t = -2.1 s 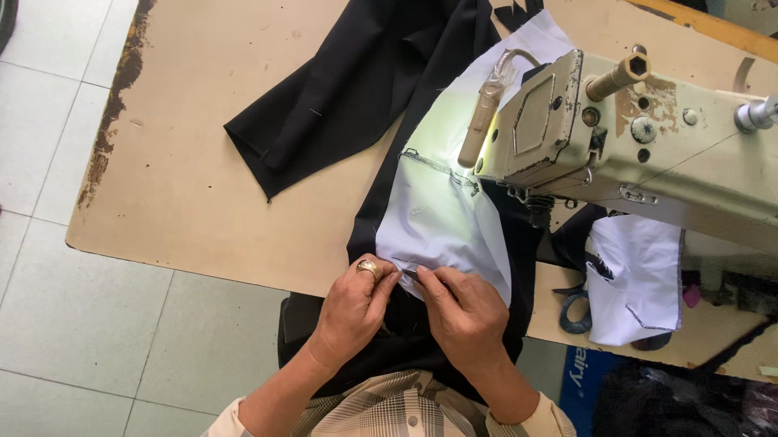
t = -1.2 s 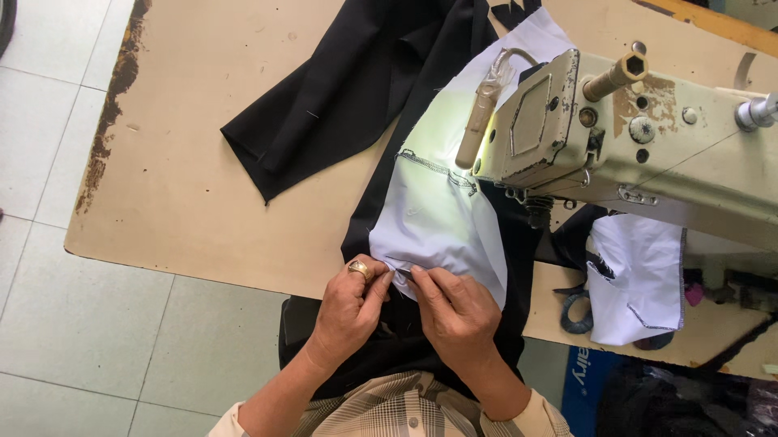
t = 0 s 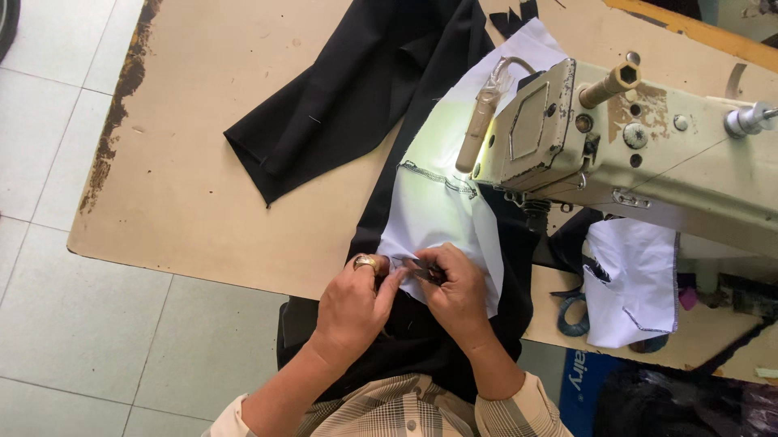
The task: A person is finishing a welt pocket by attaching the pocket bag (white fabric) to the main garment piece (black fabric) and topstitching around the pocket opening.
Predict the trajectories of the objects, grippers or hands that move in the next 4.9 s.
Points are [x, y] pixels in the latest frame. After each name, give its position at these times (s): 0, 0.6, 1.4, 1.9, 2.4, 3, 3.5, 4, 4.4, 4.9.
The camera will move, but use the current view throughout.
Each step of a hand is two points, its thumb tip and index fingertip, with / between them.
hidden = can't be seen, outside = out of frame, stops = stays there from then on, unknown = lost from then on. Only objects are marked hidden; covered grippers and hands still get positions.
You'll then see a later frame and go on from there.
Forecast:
small dark thread snips: [427, 271] [418, 278] [415, 282] [420, 281] [415, 284] [414, 281] [409, 278] [450, 279] [442, 259] [447, 272]
left hand: [402, 275]/[385, 269] [386, 277]/[386, 274] [387, 275]/[385, 278] [381, 279]/[382, 288] [386, 281]/[384, 285] [387, 278]/[385, 284] [383, 274]/[380, 282] [388, 278]/[385, 290] [401, 270]/[400, 281] [406, 270]/[397, 284]
right hand: [409, 264]/[413, 264] [421, 282]/[425, 266] [415, 278]/[410, 269] [419, 283]/[424, 266] [415, 282]/[414, 272] [415, 278]/[413, 271] [411, 278]/[407, 269] [420, 289]/[444, 257] [421, 258]/[427, 263] [427, 265]/[430, 268]

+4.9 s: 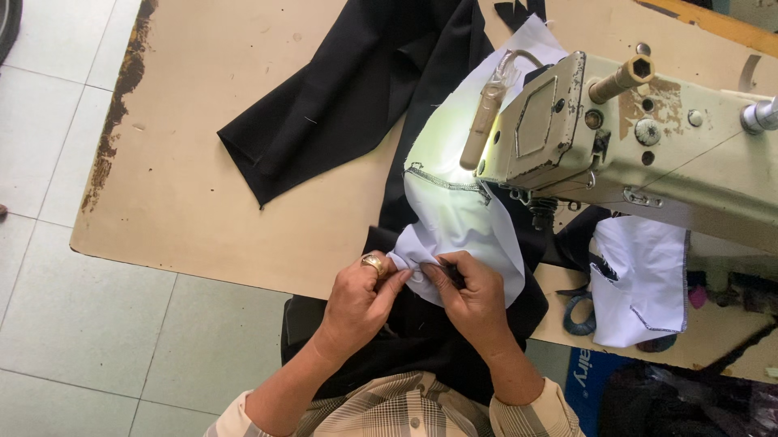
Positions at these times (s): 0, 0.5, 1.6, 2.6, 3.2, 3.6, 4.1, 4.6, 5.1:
small dark thread snips: [450, 271] [437, 288] [433, 290] [431, 291] [426, 287] [425, 286] [428, 285] [458, 281] [464, 266]
left hand: [409, 269]/[399, 283] [410, 282]/[403, 292] [408, 283]/[400, 299] [409, 287]/[397, 303] [408, 285]/[400, 297] [405, 284]/[398, 296] [406, 283]/[395, 300] [406, 282]/[408, 290] [406, 276]/[408, 283]
right hand: [429, 264]/[433, 266] [437, 288]/[440, 271] [439, 291]/[434, 279] [436, 289]/[432, 279] [435, 287]/[426, 274] [433, 287]/[424, 273] [430, 286]/[428, 272] [423, 295]/[456, 237] [434, 264]/[447, 273]

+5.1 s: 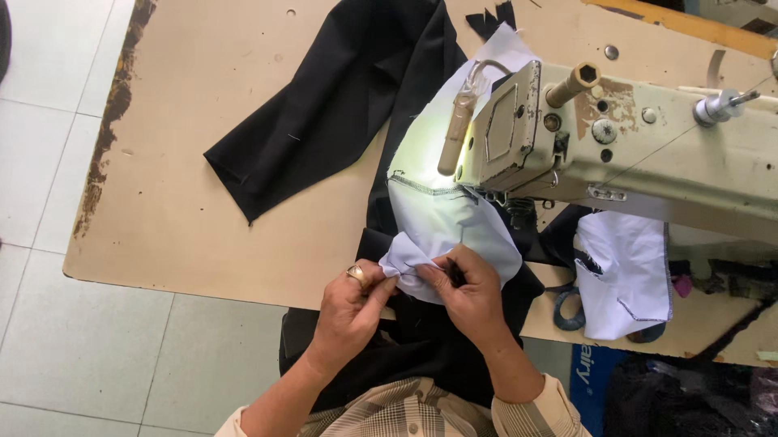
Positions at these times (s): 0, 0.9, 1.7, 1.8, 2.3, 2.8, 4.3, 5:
black trouser panel with white pocket bag: [401, 211] [402, 214] [401, 214] [400, 213] [409, 217] [415, 217] [409, 218] [417, 218]
small dark thread snips: [451, 269] [423, 292] [420, 290] [422, 288] [455, 271] [431, 287] [442, 283] [472, 268]
left hand: [393, 282]/[396, 289] [399, 293]/[398, 299] [400, 292]/[388, 311] [399, 293]/[386, 313] [401, 291]/[394, 308] [402, 293]/[406, 297] [404, 286]/[393, 296] [388, 277]/[387, 284]
right hand: [422, 269]/[435, 277] [425, 294]/[423, 282] [430, 292]/[420, 278] [427, 288]/[425, 274] [423, 267]/[438, 278] [435, 287]/[430, 276] [415, 282]/[419, 278] [441, 271]/[452, 251]

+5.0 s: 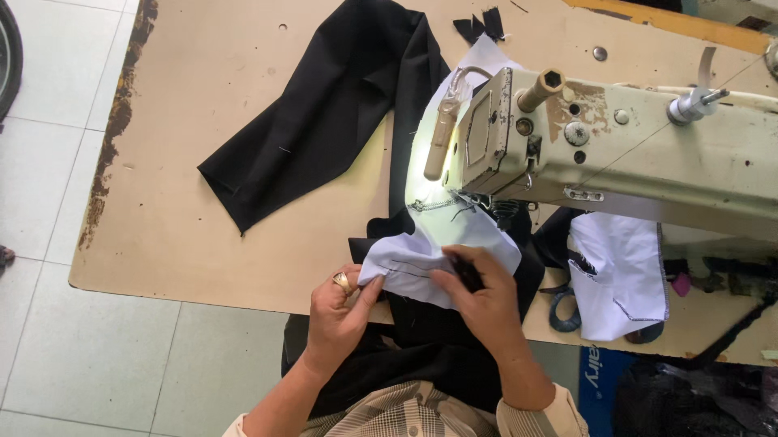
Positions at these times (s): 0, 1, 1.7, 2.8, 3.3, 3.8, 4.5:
black trouser panel with white pocket bag: [408, 222] [381, 223] [369, 213] [333, 219] [318, 240] [329, 241] [332, 240]
small dark thread snips: [464, 271] [506, 285] [449, 290] [432, 364] [462, 356] [498, 334] [402, 325]
left hand: [380, 281]/[379, 288] [317, 277]/[284, 245] [258, 267]/[264, 262] [228, 277]/[208, 269] [352, 177]/[341, 147] [373, 248]/[374, 243] [391, 265]/[403, 271]
right hand: [434, 274]/[444, 254] [487, 286]/[504, 265] [439, 278]/[447, 260] [453, 361]/[425, 333] [442, 341]/[462, 301] [482, 321]/[486, 301] [393, 317]/[392, 305]

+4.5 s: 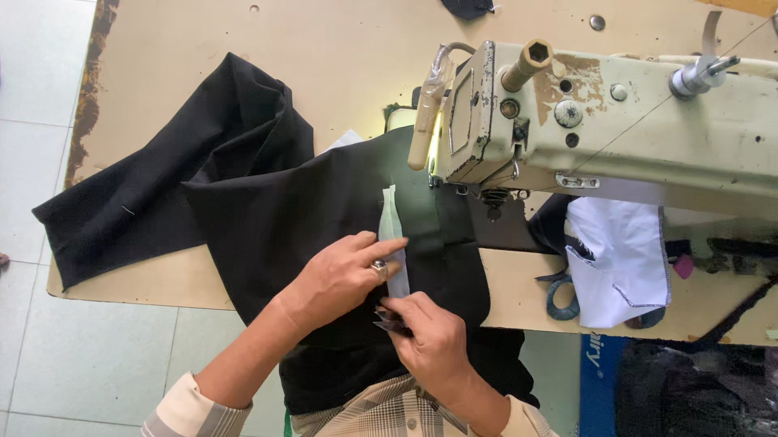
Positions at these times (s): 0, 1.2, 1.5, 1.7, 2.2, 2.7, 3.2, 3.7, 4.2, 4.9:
black trouser panel with white pocket bag: [316, 237] [310, 237] [305, 247] [304, 244] [304, 244] [306, 220] stops
small dark thread snips: [393, 322] [433, 293] [453, 314] [433, 341] [440, 301] [453, 292] [452, 254] [428, 260] [424, 255] [431, 254]
left hand: [380, 260]/[393, 265] [388, 256]/[392, 254] [386, 288]/[379, 292] [405, 314]/[383, 297] [405, 311]/[404, 286] [416, 235]/[400, 237] [399, 236]/[401, 234] stops
right hand: [384, 314]/[382, 302] [432, 285]/[429, 260] [431, 310]/[429, 293] [437, 323]/[422, 307] [432, 298]/[425, 287] [434, 270]/[424, 260] [461, 255]/[446, 227] [420, 257]/[428, 247] stops

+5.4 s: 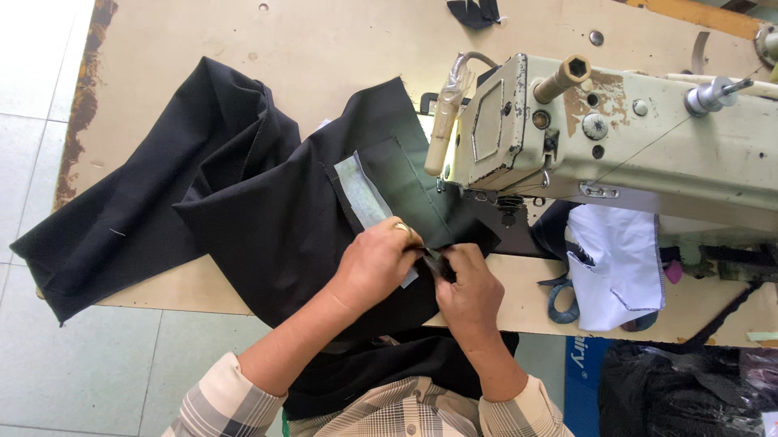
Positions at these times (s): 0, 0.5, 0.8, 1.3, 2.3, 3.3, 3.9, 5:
small dark thread snips: [444, 267] [442, 257] [445, 256] [432, 259] [432, 253] [428, 295] [452, 257] [429, 257]
left hand: [414, 252]/[420, 245] [414, 242]/[418, 235] [408, 234]/[406, 225] [407, 234]/[408, 230] [412, 238]/[414, 231] [407, 238]/[407, 242] [409, 238]/[410, 230] [410, 237]/[410, 230]
right hand: [433, 260]/[438, 257] [429, 260]/[445, 243] [437, 256]/[447, 245] [428, 258]/[435, 251] [427, 255]/[437, 251] [443, 288]/[426, 259] [446, 261]/[452, 244] [427, 257]/[438, 251]

